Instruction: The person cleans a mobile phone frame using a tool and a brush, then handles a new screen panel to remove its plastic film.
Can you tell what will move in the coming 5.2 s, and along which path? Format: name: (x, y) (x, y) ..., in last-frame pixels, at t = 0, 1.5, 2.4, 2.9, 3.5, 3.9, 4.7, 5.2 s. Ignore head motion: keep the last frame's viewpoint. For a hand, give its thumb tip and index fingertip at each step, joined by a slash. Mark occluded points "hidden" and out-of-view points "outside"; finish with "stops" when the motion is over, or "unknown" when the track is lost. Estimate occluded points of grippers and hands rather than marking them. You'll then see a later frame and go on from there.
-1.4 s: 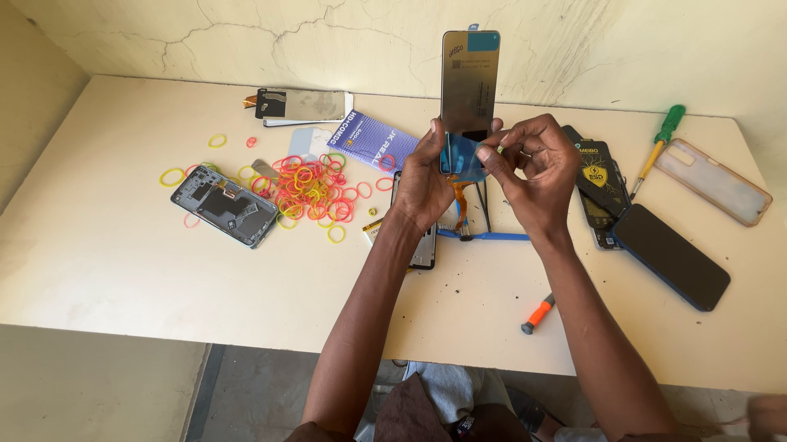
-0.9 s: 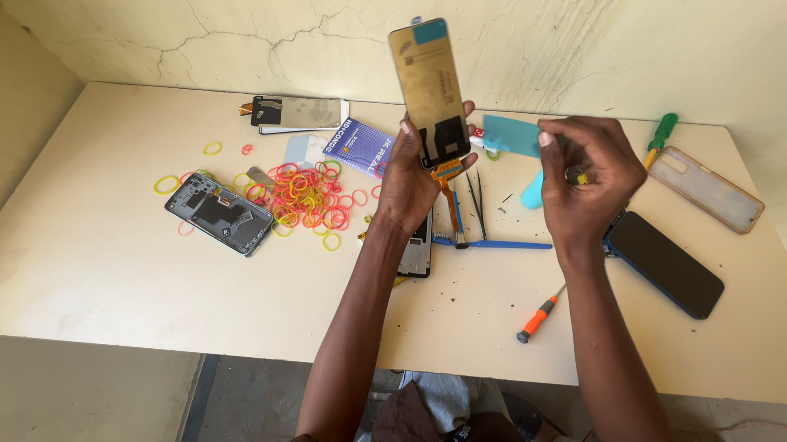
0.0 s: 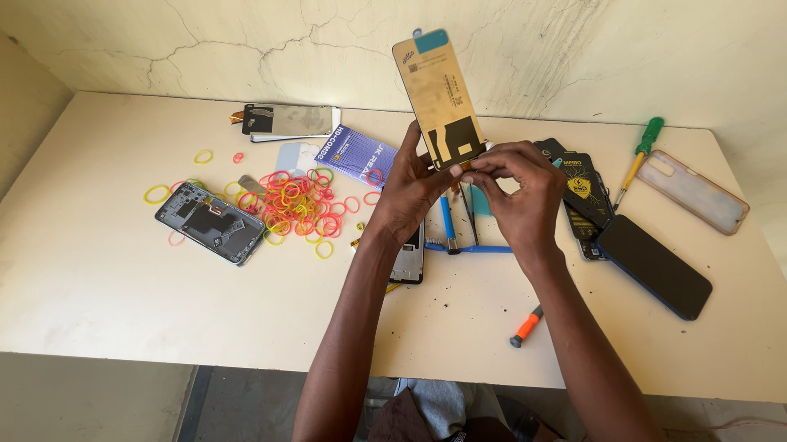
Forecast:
phone screen panel with orange flex cable: (439, 101) (444, 95) (450, 95) (444, 97) (394, 89) (412, 89) (463, 109) (431, 235)
left hand: (460, 168)/(442, 118) (463, 165)/(439, 114) (461, 164)/(433, 109) (462, 161)/(432, 110) (429, 143)/(406, 107) (431, 144)/(420, 108) (440, 155)/(456, 130) (446, 157)/(495, 199)
right hand: (468, 171)/(475, 161) (481, 169)/(476, 163) (476, 171)/(477, 167) (484, 174)/(482, 170) (488, 188)/(474, 179) (472, 173)/(484, 172) (493, 156)/(491, 139) (477, 184)/(467, 176)

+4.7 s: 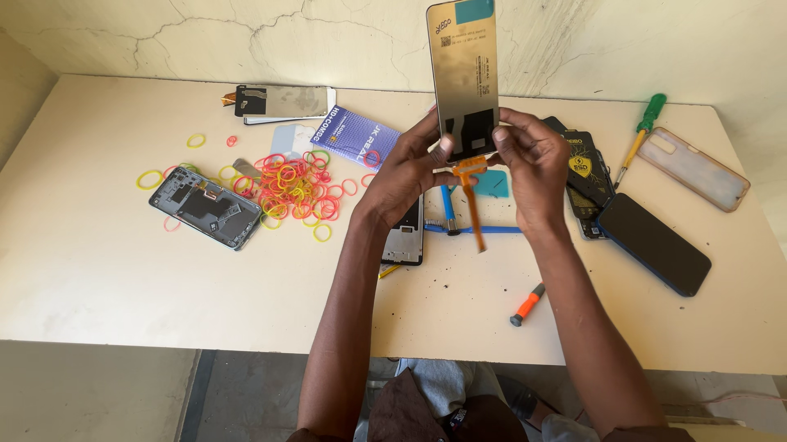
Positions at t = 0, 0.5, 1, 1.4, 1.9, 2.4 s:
phone screen panel with orange flex cable: (465, 81) (432, 212) (439, 178) (442, 180) (442, 186) (445, 185)
left hand: (441, 130)/(457, 105) (448, 131)/(497, 175) (426, 111)/(471, 106) (430, 115)/(482, 127) (437, 119)/(481, 139) (440, 120)/(483, 139)
right hand: (496, 130)/(493, 114) (479, 159)/(469, 151) (515, 113)/(527, 86) (494, 118)/(493, 102) (475, 139)/(484, 125) (477, 134)/(482, 119)

